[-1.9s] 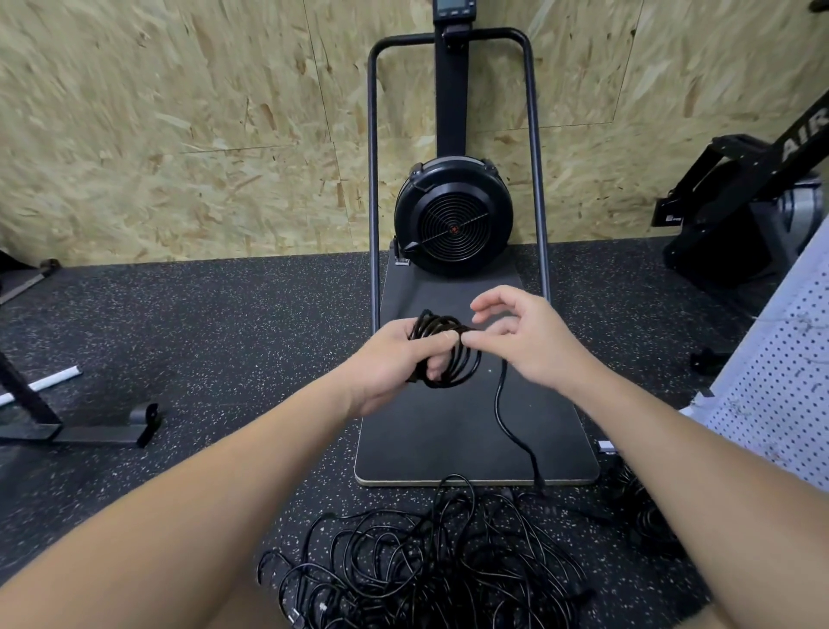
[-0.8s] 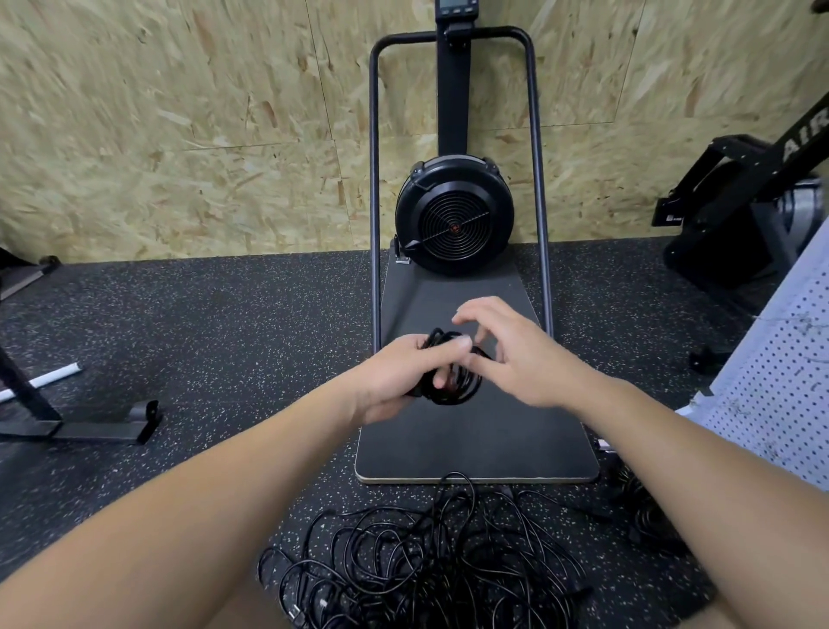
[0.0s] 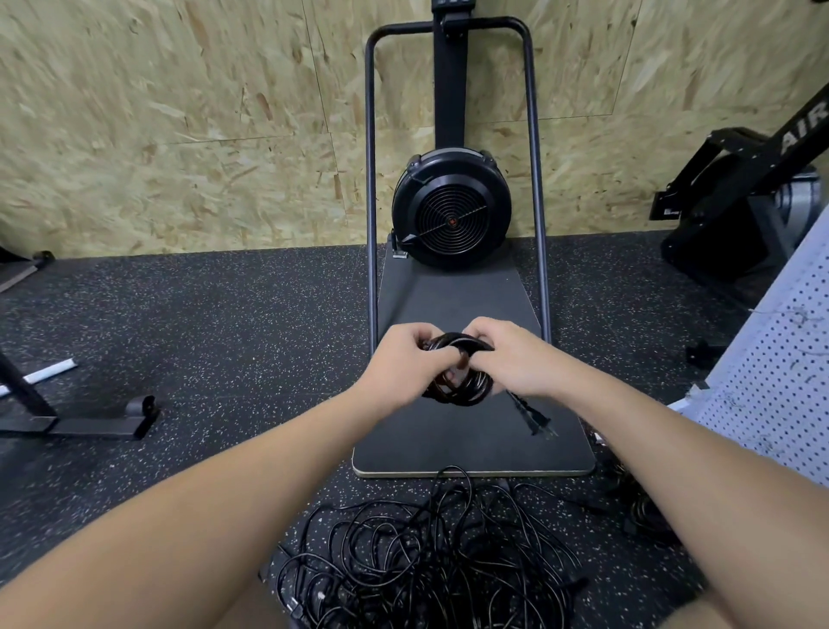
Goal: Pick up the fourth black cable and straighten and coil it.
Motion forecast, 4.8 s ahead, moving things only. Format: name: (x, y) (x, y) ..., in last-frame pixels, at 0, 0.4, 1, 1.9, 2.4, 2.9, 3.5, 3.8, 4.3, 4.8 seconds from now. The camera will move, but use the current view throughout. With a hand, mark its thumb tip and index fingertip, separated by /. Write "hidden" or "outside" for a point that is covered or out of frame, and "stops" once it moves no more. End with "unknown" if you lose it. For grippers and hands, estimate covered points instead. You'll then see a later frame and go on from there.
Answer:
coiled black power cable: (459, 368) (465, 381) (461, 380) (434, 368) (438, 378) (452, 388) (452, 379) (449, 367) (434, 358) (438, 360)
left hand: (457, 357)/(446, 363) (456, 386)/(453, 365) (452, 378)/(451, 367) (452, 361)/(435, 358) (453, 327)/(436, 360) (463, 336)/(459, 342) (464, 326)/(463, 317) (449, 313)/(455, 325) (443, 316)/(441, 314) (460, 342)/(442, 339)
right hand: (475, 360)/(464, 353) (486, 364)/(481, 369) (481, 358)/(482, 367) (492, 393)/(502, 404) (494, 389)/(498, 380) (496, 347)/(495, 355) (450, 338)/(444, 355) (450, 310)/(440, 349) (473, 344)/(484, 369) (493, 315)/(483, 328)

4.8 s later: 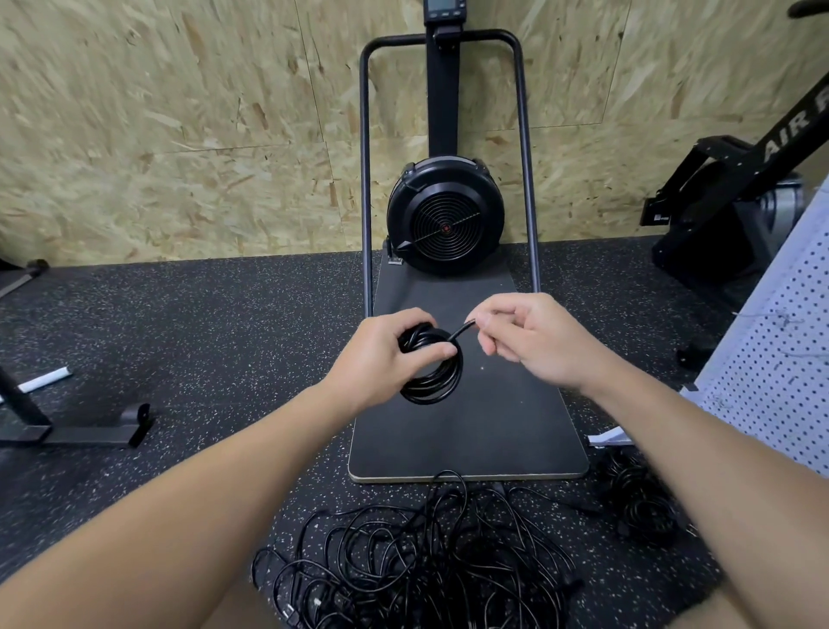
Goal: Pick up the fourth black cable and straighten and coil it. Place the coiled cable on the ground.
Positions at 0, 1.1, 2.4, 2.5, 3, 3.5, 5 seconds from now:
coiled black power cable: (430, 364) (444, 370) (463, 378) (462, 378) (442, 380) (459, 356) (635, 494)
left hand: (452, 347)/(434, 344) (447, 331)/(451, 340) (475, 346)/(459, 366) (470, 346)/(467, 357) (438, 326)/(430, 366) (448, 344)/(454, 330) (621, 491)/(608, 484)
right hand: (483, 320)/(474, 333) (474, 357)/(449, 352) (455, 375)/(457, 331) (454, 375)/(456, 326) (450, 363)/(441, 334) (489, 299)/(471, 331) (653, 506)/(655, 500)

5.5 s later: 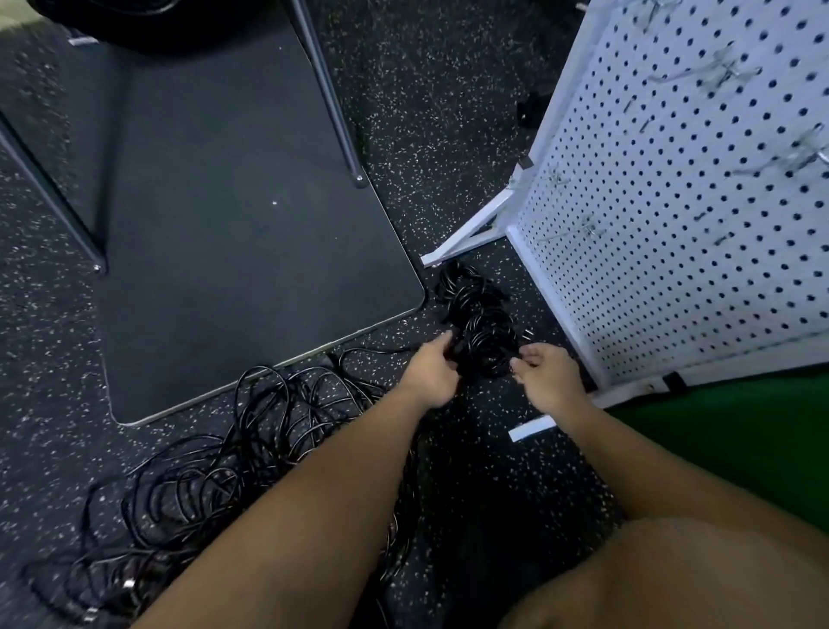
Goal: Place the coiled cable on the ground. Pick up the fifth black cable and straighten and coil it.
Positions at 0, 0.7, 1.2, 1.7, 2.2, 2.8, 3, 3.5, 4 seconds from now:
coiled black power cable: (484, 345) (475, 362) stops
long black power cable: hidden hidden (197, 543) (224, 525) (135, 515) outside outside outside outside
left hand: (448, 379)/(453, 340) (215, 397)/(220, 351) (164, 530)/(171, 505) (227, 539)/(222, 534) (132, 513)/(138, 511) outside outside outside outside
right hand: (510, 365)/(519, 354) (248, 358)/(265, 333) (204, 537)/(211, 507) (243, 535)/(217, 503) (143, 508)/(134, 499) outside outside outside outside

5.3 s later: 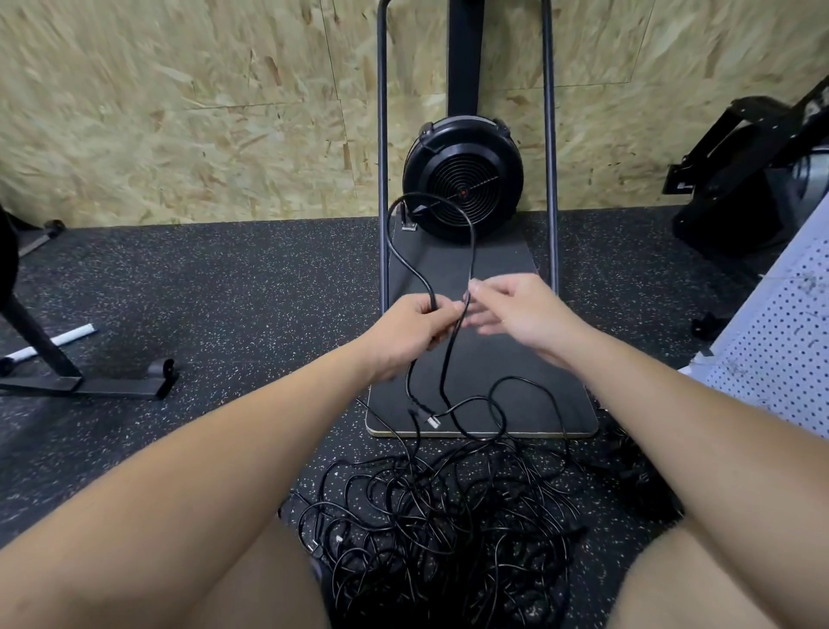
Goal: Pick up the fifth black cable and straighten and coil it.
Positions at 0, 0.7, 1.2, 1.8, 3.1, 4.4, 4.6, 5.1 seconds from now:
long black power cable: (453, 318) (467, 320) (446, 332) (433, 323) (449, 343) (438, 342) (434, 346) (445, 342)
left hand: (461, 307)/(461, 326) (427, 345)/(451, 324) (450, 329)/(448, 336) (438, 297)/(446, 303) (449, 299)/(455, 310) (449, 290)/(450, 301) (437, 310)/(448, 299) (456, 325)/(455, 331)
right hand: (471, 291)/(464, 303) (470, 304)/(460, 313) (508, 272)/(505, 306) (444, 361)/(451, 345) (471, 387)/(454, 381) (445, 378)/(438, 378) (443, 341)/(443, 354) (474, 293)/(462, 294)

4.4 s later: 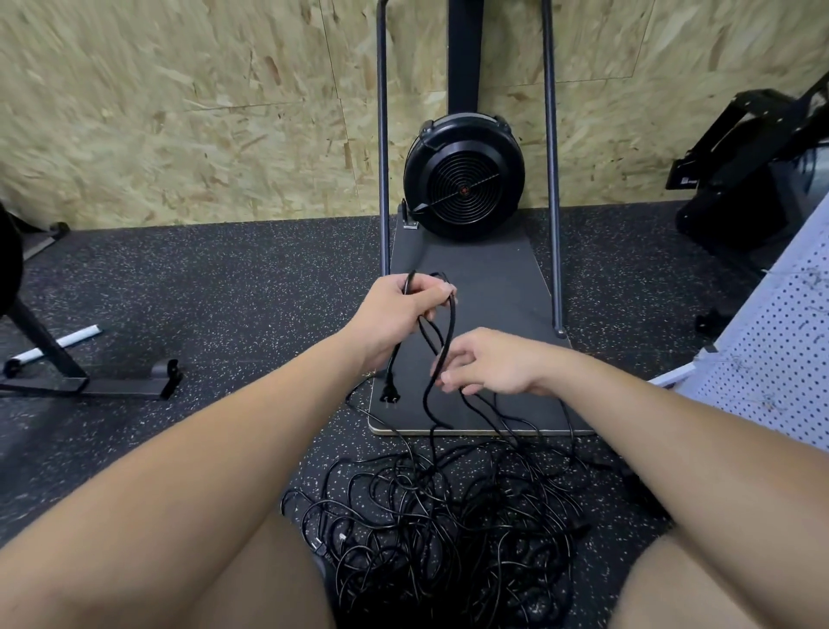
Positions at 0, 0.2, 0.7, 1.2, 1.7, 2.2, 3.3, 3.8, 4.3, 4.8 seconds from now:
long black power cable: (438, 341) (434, 345) (445, 340) (444, 341) (462, 347) (442, 337) (458, 342) (439, 338) (457, 340) (445, 341)
left hand: (448, 289)/(450, 300) (437, 308)/(448, 297) (456, 323)/(455, 329) (436, 313)/(453, 306) (468, 373)/(475, 368) (461, 314)/(447, 329) (466, 340)/(460, 352) (438, 281)/(433, 302) (458, 374)/(473, 364) (453, 318)/(452, 318)
right hand: (445, 377)/(438, 377) (443, 340)/(443, 353) (473, 292)/(462, 293) (461, 321)/(452, 329) (475, 266)/(466, 273) (475, 318)/(458, 308) (488, 251)/(475, 265) (471, 384)/(474, 390) (470, 257)/(457, 267) (481, 325)/(461, 312)

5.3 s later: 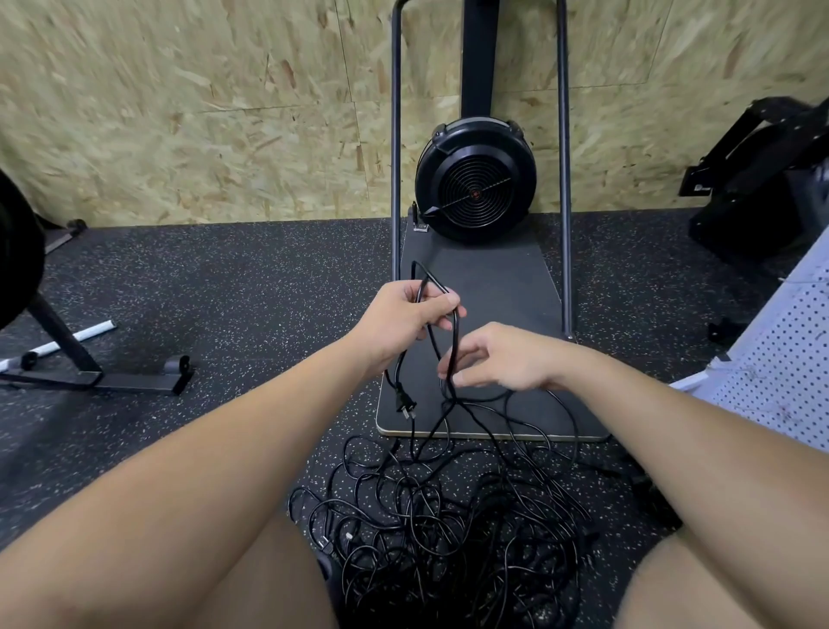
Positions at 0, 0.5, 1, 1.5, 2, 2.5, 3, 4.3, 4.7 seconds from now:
long black power cable: (443, 342) (480, 343) (497, 345) (444, 341) (446, 337) (469, 347) (456, 343) stops
left hand: (452, 297)/(448, 311) (470, 377)/(485, 354) (497, 402)/(491, 391) (446, 286)/(448, 296) (431, 303)/(443, 278) (469, 362)/(469, 363) (469, 317)/(449, 327) (466, 304)/(460, 319) (446, 322)/(463, 305)
right hand: (459, 380)/(443, 374) (506, 250)/(488, 241) (495, 260)/(479, 249) (468, 382)/(457, 358) (466, 331)/(459, 333) (490, 274)/(493, 236) (475, 344)/(467, 333) (471, 373)/(463, 369) (473, 290)/(469, 303)

